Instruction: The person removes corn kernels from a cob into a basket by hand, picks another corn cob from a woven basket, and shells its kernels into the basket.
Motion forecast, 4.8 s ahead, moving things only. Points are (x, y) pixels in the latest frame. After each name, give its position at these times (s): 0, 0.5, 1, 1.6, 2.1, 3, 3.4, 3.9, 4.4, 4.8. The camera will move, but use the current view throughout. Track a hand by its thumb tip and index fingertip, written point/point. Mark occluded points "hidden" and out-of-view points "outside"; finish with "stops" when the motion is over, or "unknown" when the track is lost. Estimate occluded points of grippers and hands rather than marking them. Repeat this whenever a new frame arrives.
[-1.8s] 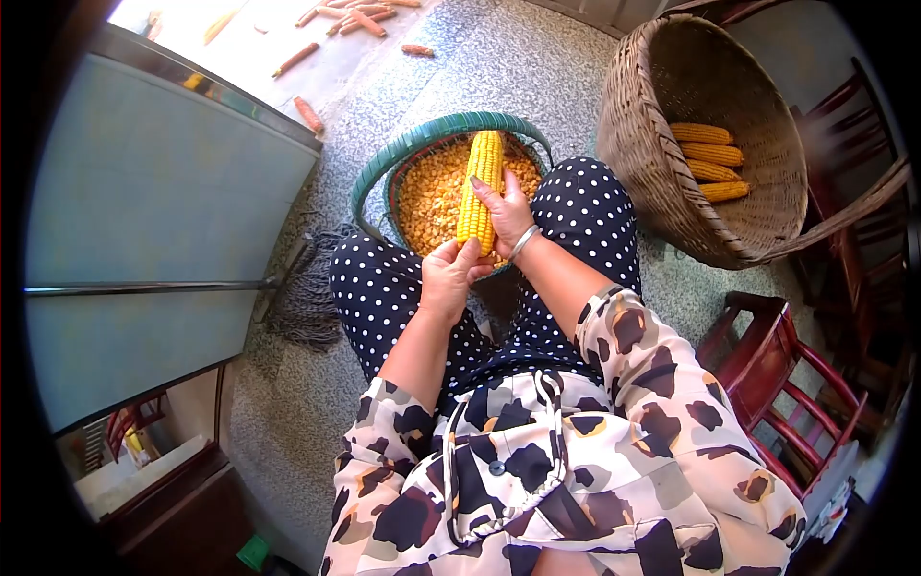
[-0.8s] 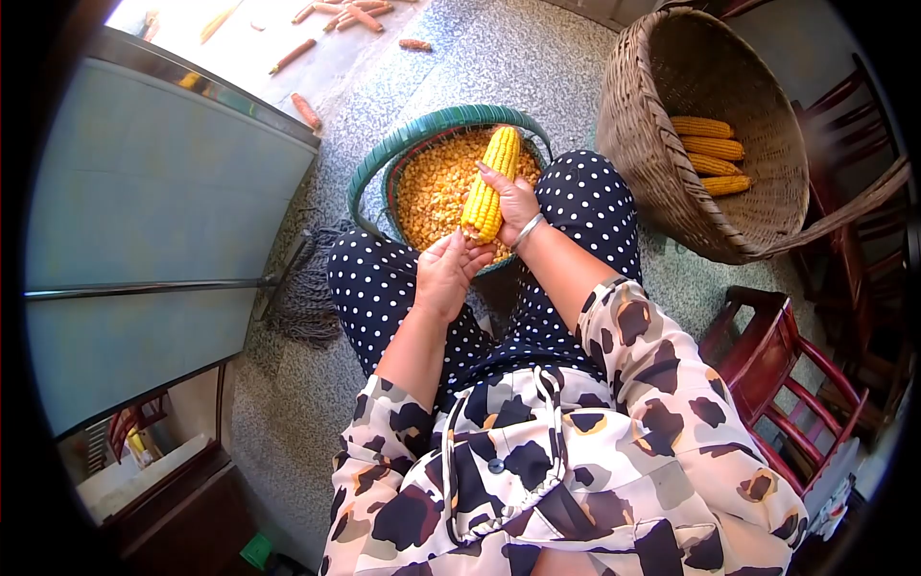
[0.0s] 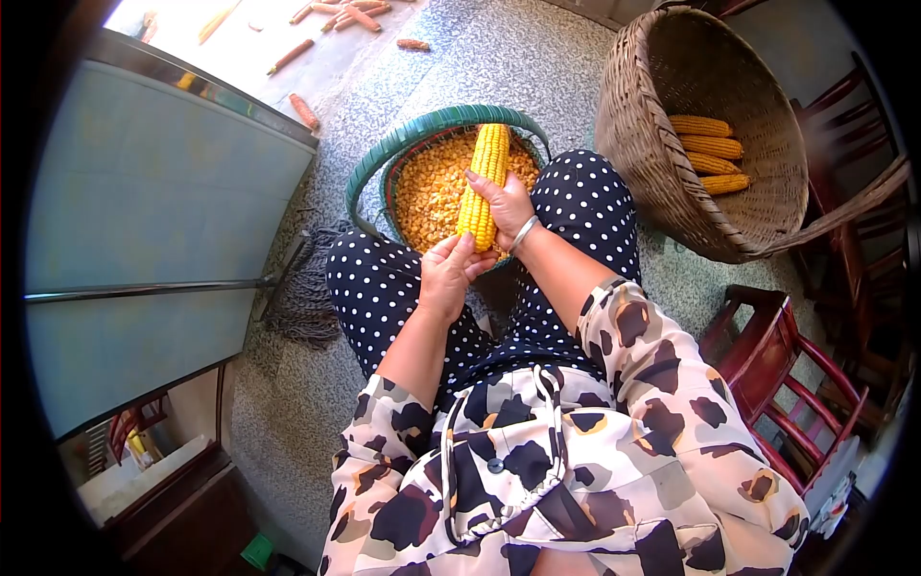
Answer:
left hand: (468, 233)/(482, 233) (473, 234)/(482, 234) (470, 233)/(480, 230) (465, 229)/(479, 237) (470, 227)/(482, 229) (472, 234)/(484, 229) (460, 222)/(478, 223) (465, 224)/(474, 221) (468, 232)/(474, 225) (456, 225)/(462, 216)

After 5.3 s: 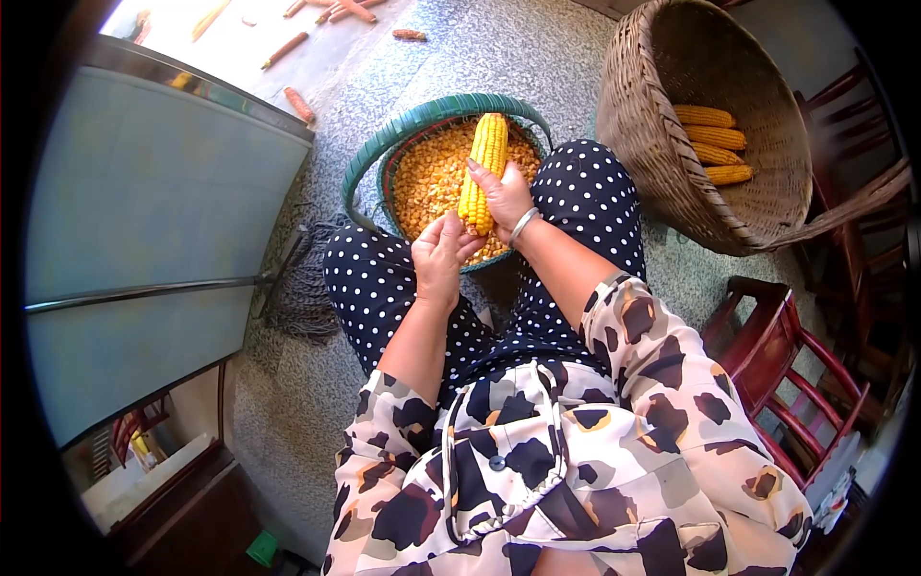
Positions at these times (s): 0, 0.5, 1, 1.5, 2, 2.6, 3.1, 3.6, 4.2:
left hand: (456, 216)/(465, 217) (459, 218)/(464, 215) (456, 220)/(461, 217) (454, 217)/(462, 220) (447, 216)/(457, 218) (450, 214)/(453, 209) (465, 219)/(465, 214) (476, 223)/(451, 195) (463, 215)/(464, 205)

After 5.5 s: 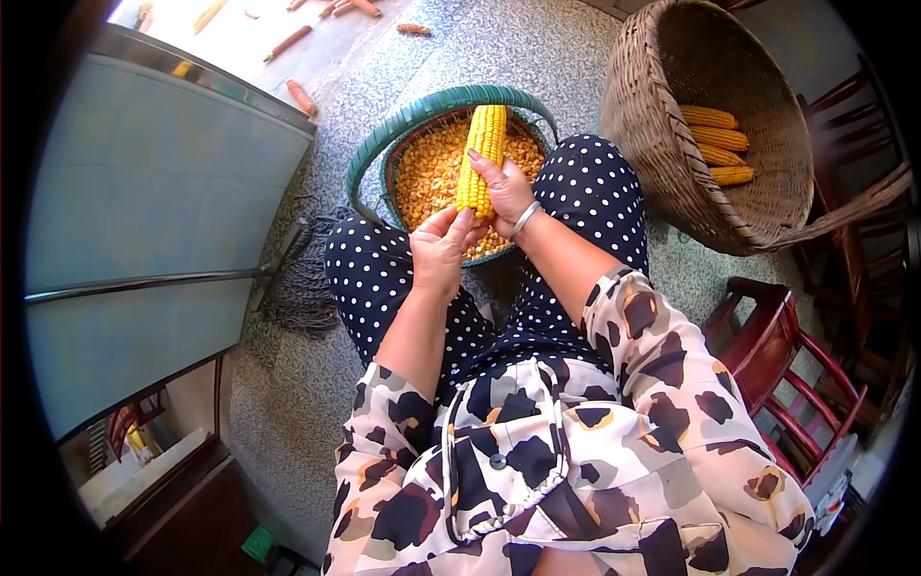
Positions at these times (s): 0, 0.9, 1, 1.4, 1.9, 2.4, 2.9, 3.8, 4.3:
yellow corn cob: (482, 160) (488, 154) (488, 154) (484, 156) (484, 159) (487, 159) (484, 158) (480, 158) (479, 133)
left hand: (466, 211)/(472, 209) (454, 203)/(464, 198) (457, 202)/(469, 204) (465, 210)/(470, 204) (470, 210)/(474, 206) (462, 204)/(474, 204) (461, 202)/(470, 204) (457, 200)/(469, 201) (462, 189)/(470, 181)
right hand: (472, 155)/(471, 157) (481, 150)/(482, 158) (480, 151)/(482, 158) (472, 149)/(470, 149) (471, 156)/(471, 155) (478, 149)/(475, 153) (473, 154)/(473, 155) (470, 155)/(469, 153) (465, 127)/(464, 128)

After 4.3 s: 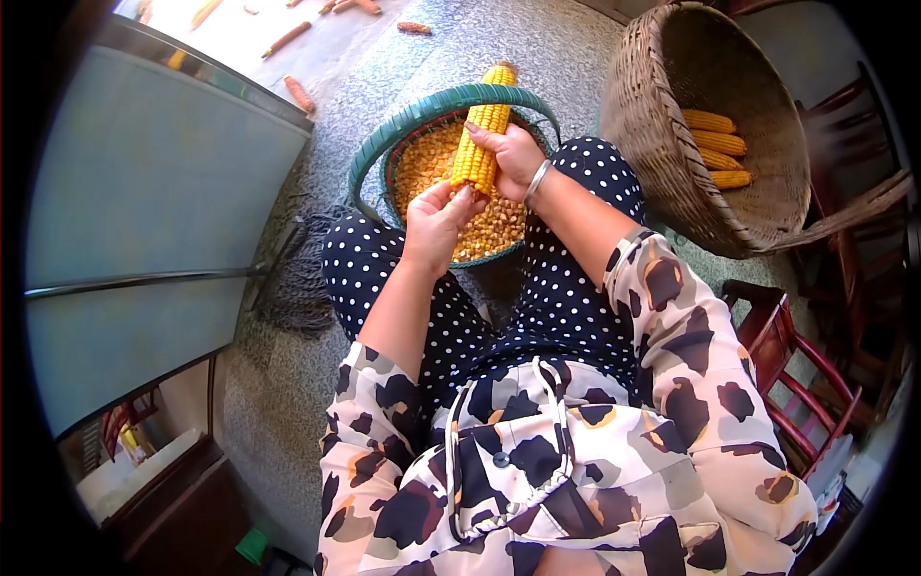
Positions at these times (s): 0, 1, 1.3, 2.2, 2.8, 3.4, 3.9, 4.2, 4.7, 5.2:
yellow corn cob: (484, 132) (481, 112) (487, 115) (483, 116) (490, 113) (494, 116) (485, 115) (484, 115) (477, 113) (486, 110)
left hand: (465, 189)/(473, 181) (467, 166)/(476, 165) (477, 173)/(482, 169) (461, 163)/(477, 165) (478, 163)/(491, 171) (469, 160)/(488, 168) (457, 163)/(477, 162) (466, 166)/(478, 171) (470, 162)/(481, 172) (455, 159)/(474, 162)
right hand: (470, 127)/(468, 127) (462, 112)/(462, 111) (467, 109)/(467, 110) (468, 113)/(468, 115) (466, 118)/(474, 113) (471, 108)/(474, 114) (465, 106)/(464, 111) stops

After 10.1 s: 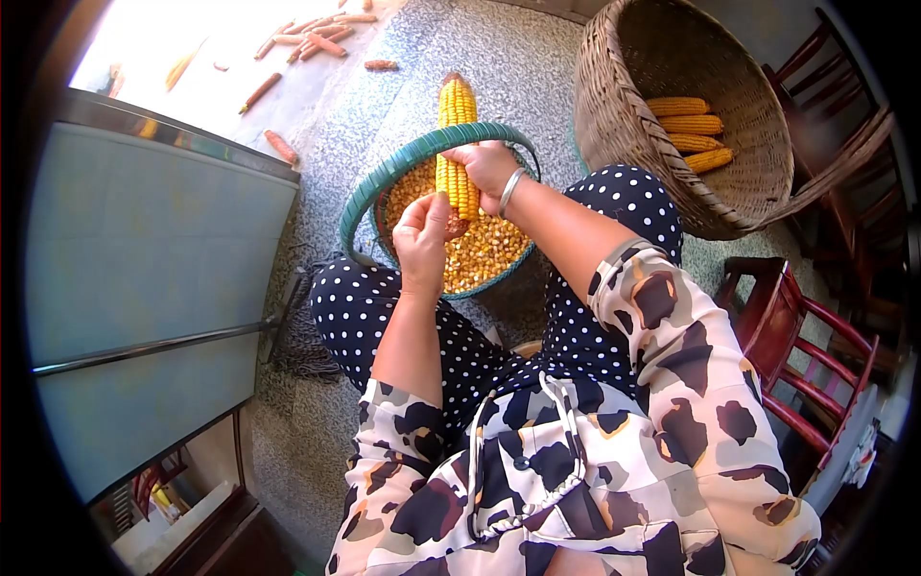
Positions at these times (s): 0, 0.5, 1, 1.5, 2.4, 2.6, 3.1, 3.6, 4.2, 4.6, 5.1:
left hand: (437, 199)/(446, 198) (438, 200)/(446, 196) (439, 201)/(445, 198) (452, 205)/(446, 193) (435, 201)/(436, 194) (444, 200)/(440, 188) (454, 204)/(452, 190) (436, 199)/(451, 193) (432, 196)/(451, 201) (428, 198)/(446, 208) (412, 201)/(432, 213)

